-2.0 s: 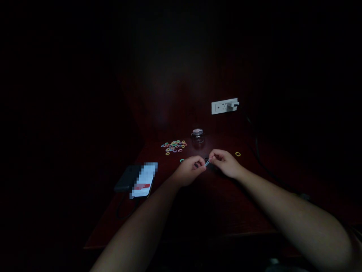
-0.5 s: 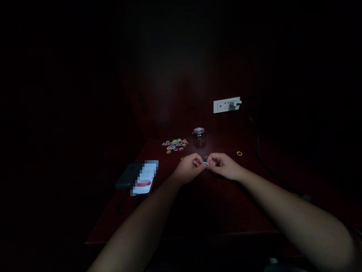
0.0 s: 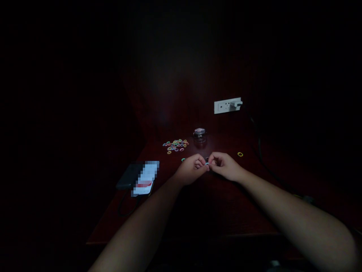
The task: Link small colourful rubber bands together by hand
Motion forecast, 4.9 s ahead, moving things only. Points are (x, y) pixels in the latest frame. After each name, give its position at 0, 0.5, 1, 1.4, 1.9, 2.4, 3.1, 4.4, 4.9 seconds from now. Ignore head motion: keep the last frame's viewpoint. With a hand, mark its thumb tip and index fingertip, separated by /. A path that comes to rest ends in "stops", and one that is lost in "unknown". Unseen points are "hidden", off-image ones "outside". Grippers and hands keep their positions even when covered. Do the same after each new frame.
right hand: (207, 167)/(210, 166) (207, 167)/(208, 165) (207, 166)/(208, 167) (206, 167)/(209, 167) (206, 168)/(210, 167) (206, 170)/(209, 166) (207, 166)/(210, 166) (212, 158)/(215, 159) (208, 164)/(211, 165)

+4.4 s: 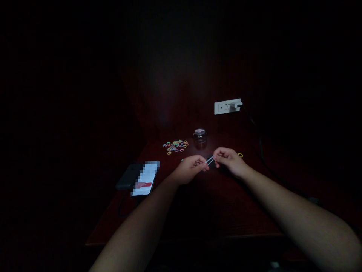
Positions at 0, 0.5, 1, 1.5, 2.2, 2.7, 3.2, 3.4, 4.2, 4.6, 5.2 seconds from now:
right hand: (212, 157)/(215, 159) (209, 163)/(211, 165) (210, 163)/(213, 165) (210, 164)/(212, 166) (209, 163)/(211, 166) (208, 166)/(210, 168) stops

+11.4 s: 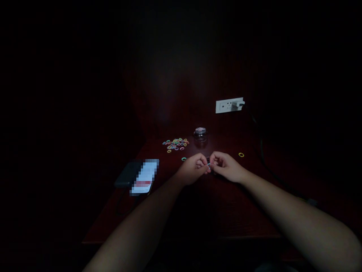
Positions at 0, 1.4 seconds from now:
light blue rubber band: (209, 165) (180, 156)
left hand: (212, 168)/(208, 166) (180, 158)/(180, 159)
right hand: (208, 167)/(212, 165) (216, 159)/(218, 161)

